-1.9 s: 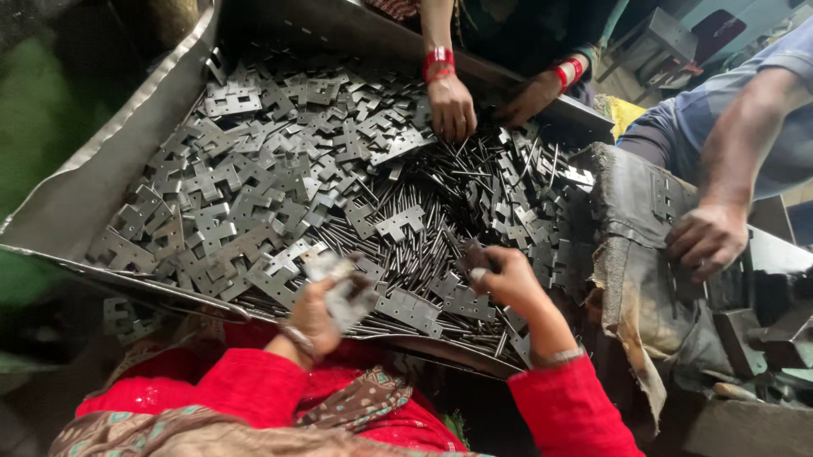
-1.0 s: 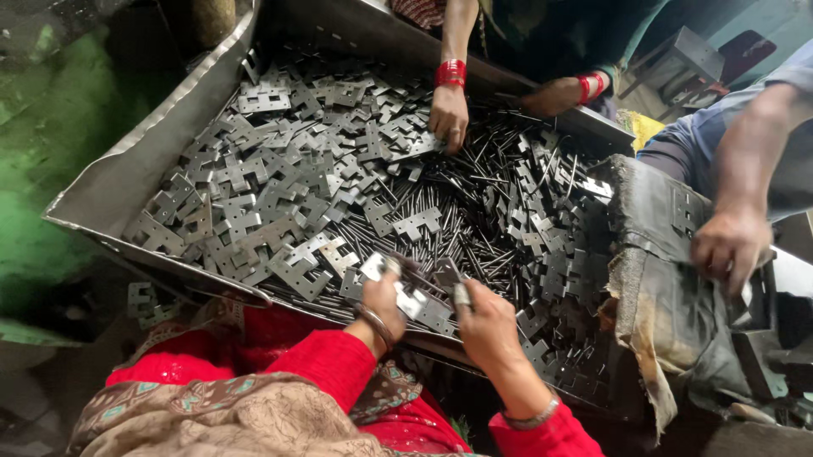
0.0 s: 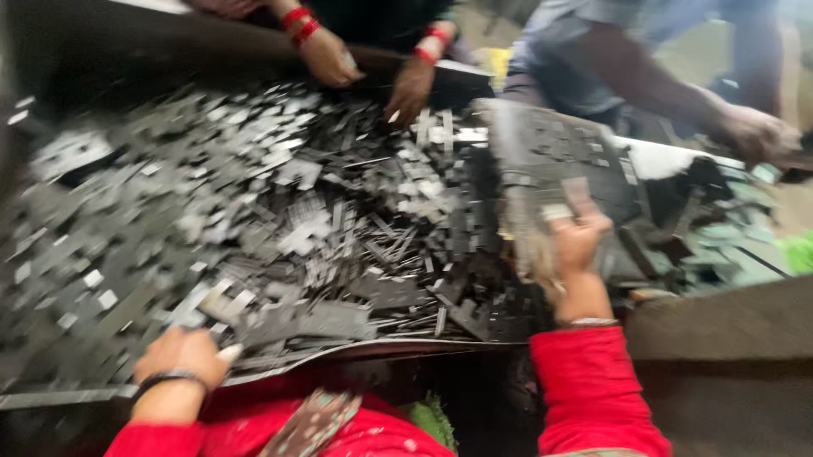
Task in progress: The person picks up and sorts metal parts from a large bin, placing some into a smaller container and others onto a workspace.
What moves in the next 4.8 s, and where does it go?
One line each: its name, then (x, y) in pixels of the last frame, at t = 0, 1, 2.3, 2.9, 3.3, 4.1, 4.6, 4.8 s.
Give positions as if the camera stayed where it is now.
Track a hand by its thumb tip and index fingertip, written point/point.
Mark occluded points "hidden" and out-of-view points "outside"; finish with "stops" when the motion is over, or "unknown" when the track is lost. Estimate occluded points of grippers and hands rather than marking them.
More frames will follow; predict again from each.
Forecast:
notched steel hinge leaf: hidden (311, 276) (446, 253) (563, 213) hidden hidden hidden hidden
notched steel hinge leaf: hidden hidden hidden (261, 273) (312, 265) (348, 288) (576, 190) (571, 196)
left hand: (235, 353)/(202, 348) (309, 273)/(307, 270) (304, 288)/(272, 263) (287, 284)/(284, 258) (312, 261)/(308, 257) (345, 277)/(362, 268) (285, 314)/(284, 291) (294, 310)/(299, 299)
right hand: (552, 213)/(557, 192) (418, 305)/(412, 290) (455, 255)/(444, 245) (408, 289)/(389, 256) (386, 305)/(373, 269) (378, 312)/(362, 272) (568, 200)/(578, 180) (569, 208)/(569, 182)

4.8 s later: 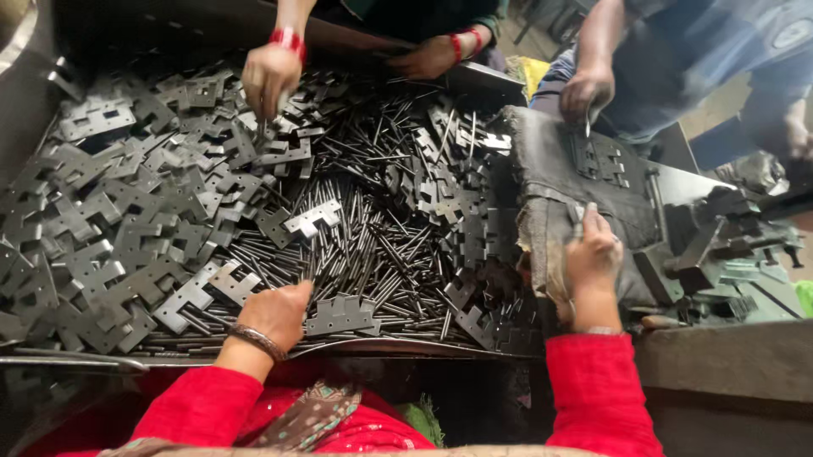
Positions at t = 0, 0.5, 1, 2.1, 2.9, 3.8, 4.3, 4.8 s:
notched steel hinge leaf: hidden (184, 261) (291, 280) (382, 289) (587, 244) hidden hidden hidden
notched steel hinge leaf: hidden hidden (455, 301) (393, 295) (593, 246) hidden hidden hidden
notched steel hinge leaf: hidden hidden hidden hidden (223, 275) (260, 275) (291, 302) (279, 314)
notched steel hinge leaf: hidden hidden hidden hidden hidden (441, 271) (364, 279) (371, 274)
left hand: (293, 306)/(298, 296) (226, 263)/(219, 232) (291, 275)/(294, 276) (376, 306)/(360, 266) (244, 259)/(252, 253) (280, 278)/(281, 274) (299, 273)/(308, 270) (304, 285)/(314, 274)
right hand: (574, 232)/(577, 206) (467, 303)/(443, 286) (457, 307)/(461, 293) (404, 298)/(393, 267) (405, 301)/(399, 270) (458, 257)/(454, 248) (386, 283)/(379, 243) (387, 274)/(383, 238)

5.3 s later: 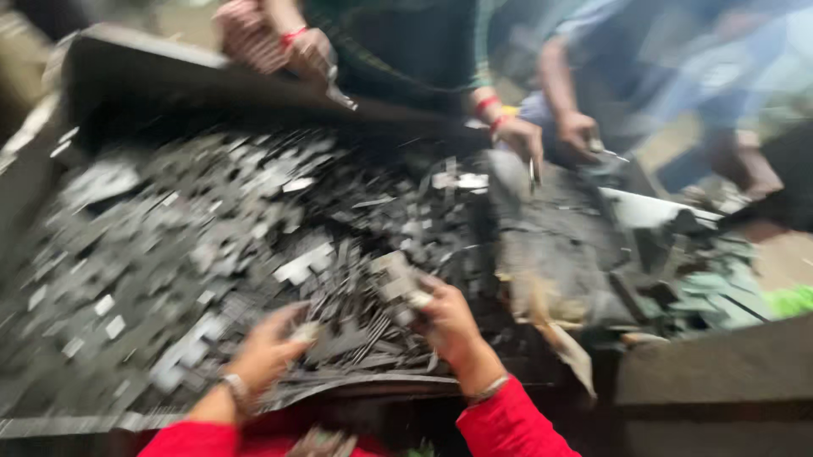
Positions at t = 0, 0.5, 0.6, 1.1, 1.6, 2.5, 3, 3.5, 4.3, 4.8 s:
notched steel hinge leaf: (391, 277) (518, 255) (569, 268) (569, 268) (569, 268) hidden hidden hidden hidden hidden
notched steel hinge leaf: (400, 284) (524, 255) (575, 269) (575, 269) (575, 269) hidden hidden hidden hidden hidden
notched steel hinge leaf: hidden hidden hidden hidden (179, 304) (272, 327) (474, 262) (502, 243) (576, 274) (576, 274)
notched steel hinge leaf: hidden hidden hidden hidden hidden hidden hidden hidden (233, 269) (283, 310)
notched steel hinge leaf: hidden hidden hidden hidden hidden hidden hidden hidden (380, 318) (435, 306)
left hand: (304, 343)/(306, 316) (264, 335)/(221, 311) (261, 332)/(226, 310) (255, 346)/(250, 324) (223, 294)/(213, 283) (265, 305)/(285, 301) (178, 337)/(178, 309) (231, 330)/(237, 311) (235, 274)/(237, 256) (279, 308)/(279, 301)
right hand: (416, 296)/(407, 272) (502, 275)/(508, 250) (432, 297)/(419, 273) (375, 337)/(367, 324) (343, 292)/(340, 253) (319, 333)/(307, 310) (480, 284)/(465, 259) (496, 260)/(494, 240) (394, 335)/(387, 319) (444, 326)/(443, 300)

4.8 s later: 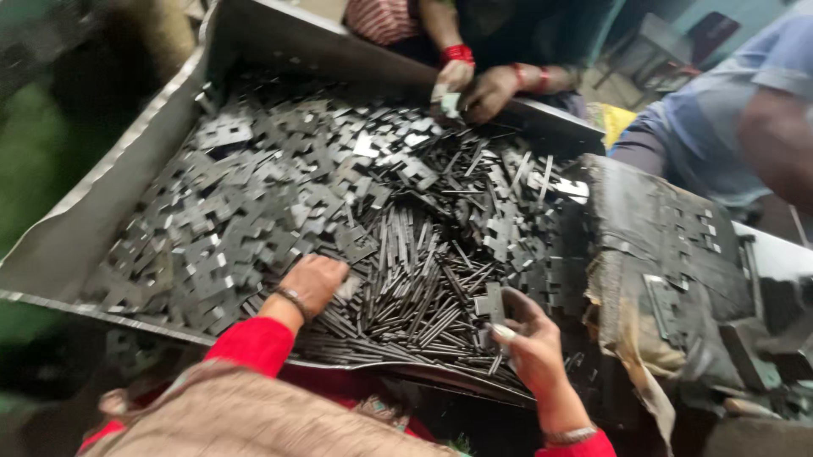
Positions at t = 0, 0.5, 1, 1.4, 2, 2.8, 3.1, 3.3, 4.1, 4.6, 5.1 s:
U-shaped metal tongs: hidden hidden hidden hidden hidden hidden (214, 205) (226, 227) (458, 220) (462, 285) (494, 320)
notched steel hinge leaf: (343, 282) (398, 313) (669, 290) hidden hidden hidden hidden hidden hidden hidden hidden
notched steel hinge leaf: (493, 308) (413, 325) (676, 293) hidden hidden hidden hidden hidden hidden hidden hidden
left hand: (340, 279)/(341, 273) (389, 294)/(414, 290) (336, 306)/(350, 293) (154, 310)/(166, 296) outside/(19, 346) (142, 336)/(171, 320) (158, 330)/(189, 318) (154, 327)/(187, 314) (264, 279)/(248, 254) (287, 281)/(285, 255) (290, 284)/(290, 264)
right hand: (500, 331)/(503, 304) (432, 333)/(433, 298) (630, 265)/(646, 231) (581, 215)/(576, 183) (183, 322)/(134, 277) (301, 206)/(317, 177) (253, 233)/(248, 192) (273, 244)/(255, 202) (463, 273)/(491, 235) (502, 338)/(500, 285) (524, 387)/(534, 336)

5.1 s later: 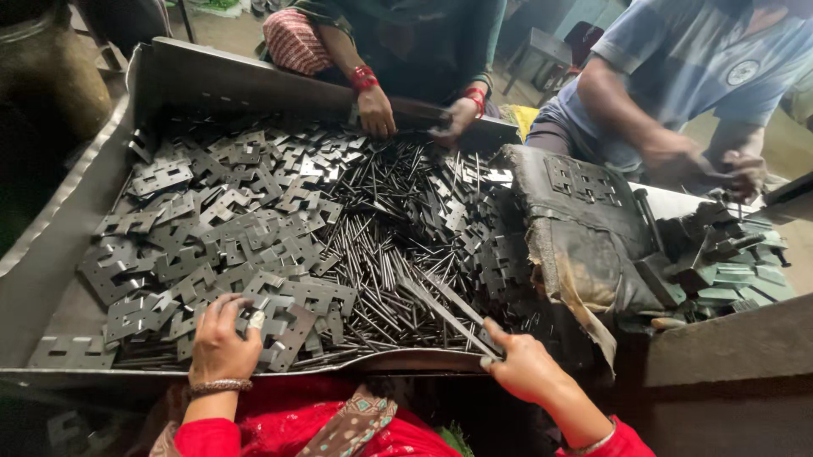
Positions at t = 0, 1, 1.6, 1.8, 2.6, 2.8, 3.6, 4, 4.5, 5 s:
U-shaped metal tongs: (451, 315) (368, 312) (420, 259) (410, 240) (324, 236) (379, 245) (302, 300) (414, 216) (469, 257) (451, 243)
left hand: (251, 322)/(248, 302) (315, 308)/(320, 295) (417, 242)/(415, 242) (412, 243)/(401, 232) (296, 258)/(299, 250) (371, 242)/(371, 237) (285, 347)/(278, 331) (303, 334)/(284, 302) (248, 332)/(237, 312) (242, 325)/(231, 310)
right hand: (487, 367)/(487, 322) (376, 317)/(385, 293) (416, 269)/(433, 257) (406, 256)/(421, 242) (339, 266)/(336, 233) (383, 259)/(387, 237) (325, 308)/(309, 263) (416, 224)/(406, 203) (461, 252)/(466, 241) (443, 246)/(454, 231)

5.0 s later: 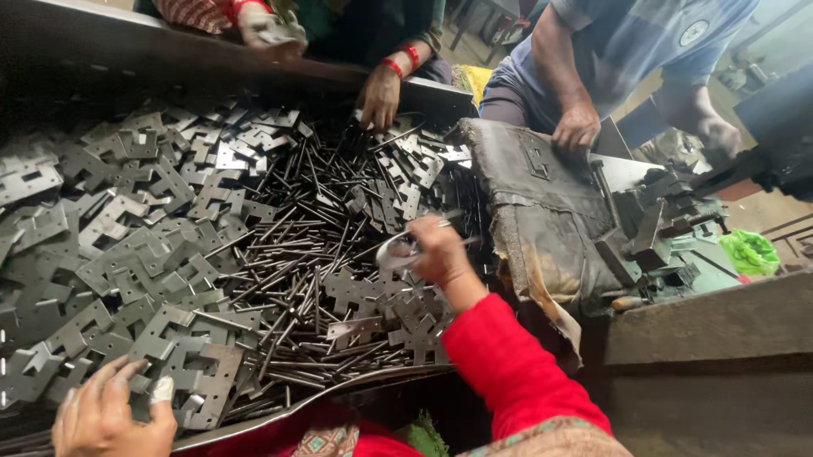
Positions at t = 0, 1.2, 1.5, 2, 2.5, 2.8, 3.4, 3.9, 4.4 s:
U-shaped metal tongs: (409, 250) (487, 269) (422, 256) (472, 247) (438, 240) (407, 206) (155, 267) outside outside
left hand: (159, 388)/(139, 373) (149, 402)/(130, 401) (142, 405)/(121, 407) (130, 429)/(109, 431) (157, 390)/(133, 383) (168, 383)/(147, 374) outside outside outside
right hand: (400, 254)/(412, 236) (476, 276)/(475, 277) (422, 257)/(416, 255) (469, 256)/(468, 243) (429, 237)/(425, 240) (385, 210)/(383, 201) (97, 323)/(54, 332) outside (334, 359)/(314, 338)

